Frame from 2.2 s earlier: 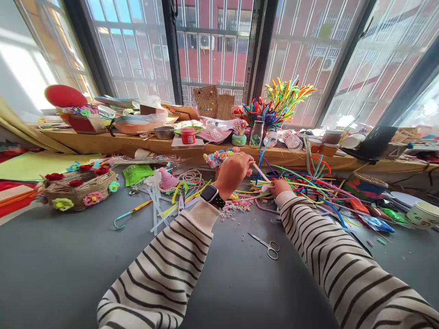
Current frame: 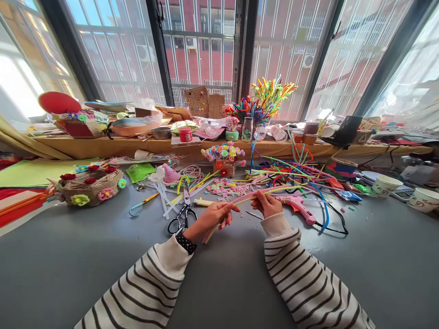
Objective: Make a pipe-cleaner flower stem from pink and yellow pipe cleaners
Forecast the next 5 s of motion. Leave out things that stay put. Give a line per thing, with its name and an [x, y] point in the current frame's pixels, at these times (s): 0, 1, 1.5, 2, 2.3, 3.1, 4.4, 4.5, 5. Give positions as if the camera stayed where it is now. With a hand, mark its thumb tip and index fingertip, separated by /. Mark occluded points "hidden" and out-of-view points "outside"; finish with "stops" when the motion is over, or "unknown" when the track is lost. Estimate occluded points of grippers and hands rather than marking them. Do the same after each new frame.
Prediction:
pink pipe cleaner: [243, 199] [216, 184] [229, 187] [213, 184] [213, 183] [213, 184] [221, 181] [222, 181] [221, 192]
pale yellow pipe cleaner: [237, 203] [253, 199] [256, 198] [241, 216] [232, 221] [223, 219] [230, 227] [231, 227] [232, 216]
left hand: [233, 204]/[241, 211] [220, 203]/[222, 206] [230, 211]/[234, 208] [220, 196]/[221, 198] [223, 199]/[220, 200] [221, 198]/[220, 201] [227, 203]/[227, 207] [228, 202]/[227, 206] [225, 199]/[223, 209]
right hand: [259, 191]/[254, 195] [266, 189]/[265, 188] [268, 188]/[264, 190] [248, 198]/[242, 201] [237, 206]/[231, 208] [228, 214]/[220, 217] [229, 211]/[228, 225] [228, 212]/[229, 226] [231, 208]/[234, 226]

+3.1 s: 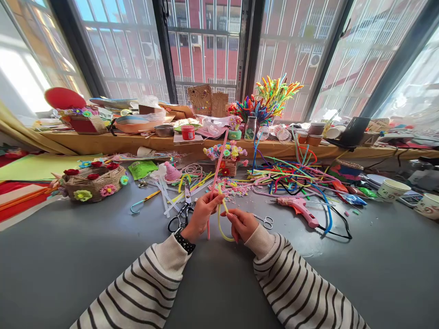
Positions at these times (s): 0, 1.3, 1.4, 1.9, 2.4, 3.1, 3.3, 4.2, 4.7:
pink pipe cleaner: [214, 184] [223, 180] [223, 181] [222, 192] [201, 185] [200, 188] [198, 187] [211, 191] [211, 191]
pale yellow pipe cleaner: [224, 219] [231, 227] [231, 227] [233, 216] [224, 203] [226, 203] [225, 203] [221, 198] [220, 199]
left hand: [222, 198]/[221, 201] [228, 203]/[227, 207] [229, 202]/[228, 206] [226, 199]/[224, 209] [211, 189]/[208, 199] [210, 190]/[208, 199] [209, 189]/[208, 197] [219, 193]/[223, 200] [218, 193]/[221, 201]
right hand: [229, 214]/[220, 217] [230, 211]/[229, 226] [229, 212]/[230, 226] [232, 208]/[235, 226] [237, 206]/[243, 217] [239, 207]/[246, 218] [238, 208]/[244, 218] [233, 205]/[233, 217] [232, 207]/[233, 219]

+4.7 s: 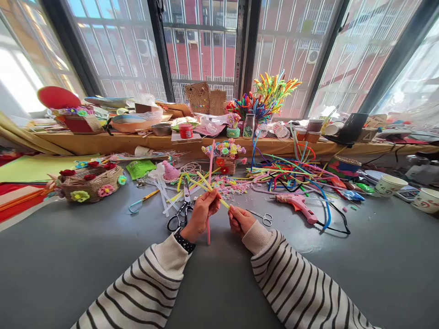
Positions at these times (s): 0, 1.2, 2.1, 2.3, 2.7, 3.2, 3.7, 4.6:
pink pipe cleaner: [209, 189] [262, 192] [255, 201] [252, 214] [233, 206] stops
pale yellow pipe cleaner: [219, 197] [219, 196] [205, 189] stops
left hand: [217, 191]/[220, 199] [222, 194]/[226, 201] [215, 191]/[216, 193] [218, 192]/[218, 189] [220, 194]/[221, 191] [219, 194]/[219, 191] [218, 194]/[219, 191] [219, 193]/[218, 196]
right hand: [231, 205]/[232, 217] [276, 184]/[267, 191] [278, 184]/[270, 192] [267, 188]/[257, 189] [237, 206]/[235, 216] [235, 210]/[235, 216] [235, 209]/[236, 216] [230, 219]/[236, 212]

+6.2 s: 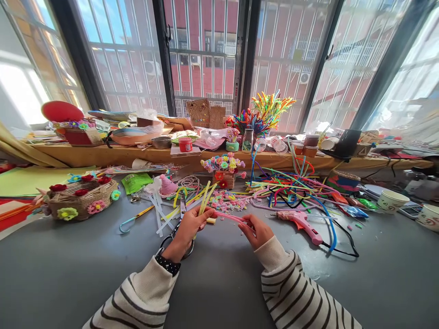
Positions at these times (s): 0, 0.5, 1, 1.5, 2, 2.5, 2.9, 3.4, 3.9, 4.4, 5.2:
pink pipe cleaner: [230, 218] [229, 217] [230, 217] [231, 213] [230, 214] [230, 213] [228, 216] [235, 206] [215, 218] stops
pale yellow pipe cleaner: [203, 206] [201, 207] [199, 206] [194, 203] [194, 204] [194, 205] [195, 205] [197, 206] [216, 216] [218, 213] [214, 214]
left hand: [214, 210]/[214, 213] [214, 214]/[214, 215] [214, 214]/[212, 215] [208, 211]/[207, 209] [208, 211]/[207, 210] [208, 209]/[207, 209] [209, 210]/[207, 211] [202, 202]/[208, 205] [224, 223]/[227, 223] [223, 221]/[227, 222] [223, 219]/[225, 221]
right hand: [241, 225]/[242, 222] [244, 222]/[243, 218] [247, 220]/[247, 223] [250, 220]/[250, 214] [253, 218]/[250, 219] [252, 219]/[250, 220] [248, 222]/[247, 224] [251, 216]/[249, 218] [235, 229]/[233, 228] [234, 231]/[234, 229] [238, 234]/[234, 233]

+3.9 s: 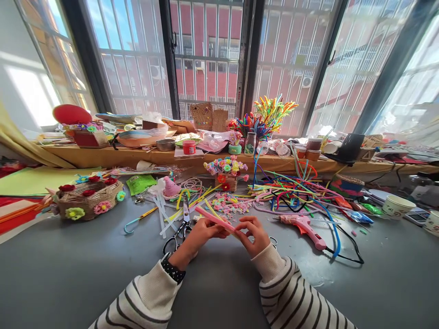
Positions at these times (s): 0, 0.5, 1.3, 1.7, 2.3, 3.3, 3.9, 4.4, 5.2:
pink pipe cleaner: [217, 220] [219, 219] [220, 222] [224, 223] [222, 222] [207, 282] [211, 261] [214, 247] [201, 208]
pale yellow pipe cleaner: [219, 218] [221, 215] [217, 216] [218, 218] [209, 221] [207, 253] [231, 306] [201, 248] [193, 206]
large black-handled scissors: [185, 223] [185, 223] [185, 223] [185, 223] [185, 223] [185, 223] [183, 222] [195, 225] [225, 235]
left hand: [227, 225]/[229, 226] [226, 224]/[230, 225] [226, 221]/[228, 224] [220, 217]/[225, 219] [200, 203]/[202, 213] [209, 280]/[206, 290] outside [214, 249]/[216, 259] [202, 206]/[205, 207]
right hand: [238, 232]/[235, 231] [236, 233]/[236, 231] [240, 237]/[236, 236] [244, 236]/[240, 235] [248, 234]/[245, 232] [190, 240]/[193, 242] [180, 239]/[189, 240] unknown

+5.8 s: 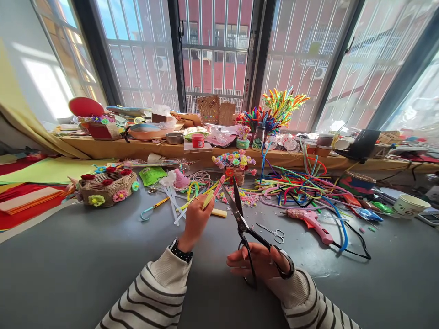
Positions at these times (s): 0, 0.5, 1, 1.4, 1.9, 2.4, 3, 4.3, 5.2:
pink pipe cleaner: [216, 193] [218, 194] [237, 206] [237, 205] [235, 205] [233, 203] [231, 207] [207, 200] hidden
pale yellow pipe cleaner: [208, 201] [210, 202] [226, 215] [226, 215] [225, 214] [222, 212] [223, 215] [180, 203] [200, 199]
large black-handled scissors: [243, 226] [244, 224] [254, 213] [253, 216] [252, 220] [250, 224] [252, 223] [258, 217] [252, 224]
left hand: [214, 199]/[214, 202] [216, 202]/[217, 205] [228, 216]/[234, 215] [222, 216]/[228, 214] [221, 217]/[228, 214] [218, 215]/[225, 211] [219, 215]/[225, 212] [183, 194]/[190, 196] [208, 202]/[211, 195]
right hand: [274, 248]/[250, 258] [270, 240]/[251, 255] [281, 231]/[257, 243] [271, 243]/[258, 248] [266, 248]/[256, 253] [266, 257]/[255, 258] [268, 249]/[257, 255] [256, 250]/[251, 238] [252, 249]/[246, 246]

